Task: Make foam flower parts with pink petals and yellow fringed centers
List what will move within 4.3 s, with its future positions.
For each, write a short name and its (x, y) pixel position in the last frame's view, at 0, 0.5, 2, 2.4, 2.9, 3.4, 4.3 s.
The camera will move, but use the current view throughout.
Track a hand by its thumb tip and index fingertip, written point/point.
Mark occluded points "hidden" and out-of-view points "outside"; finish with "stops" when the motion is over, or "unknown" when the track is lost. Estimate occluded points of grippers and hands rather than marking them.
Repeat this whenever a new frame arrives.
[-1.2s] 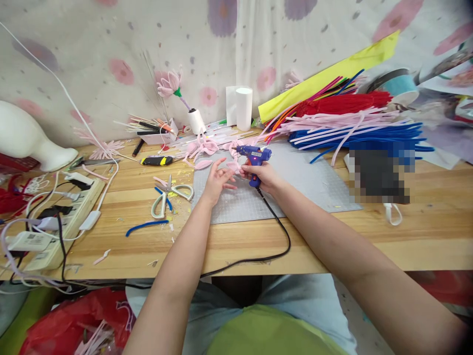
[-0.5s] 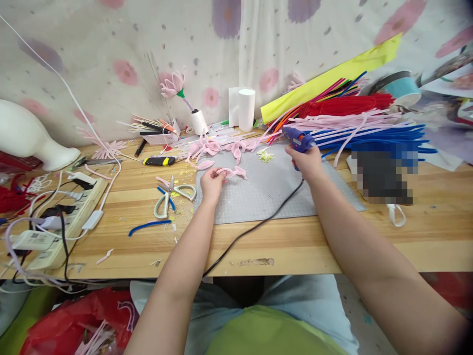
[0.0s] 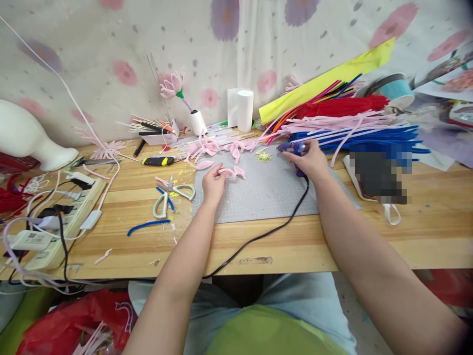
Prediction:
pink pipe-cleaner petal piece: (233, 172) (233, 173) (236, 171) (235, 170) (234, 172) (225, 172) (237, 162)
left hand: (226, 173)/(223, 162) (235, 174)/(225, 163) (237, 176)/(232, 165) (236, 173)/(231, 167) (237, 175)/(229, 168) (227, 172)/(220, 166) (243, 175)/(242, 173)
right hand: (288, 151)/(301, 145) (232, 174)/(236, 176) (235, 175)/(242, 171) (235, 175)/(241, 172) (236, 175)/(240, 170) (234, 181)/(234, 177) (242, 166)/(242, 164)

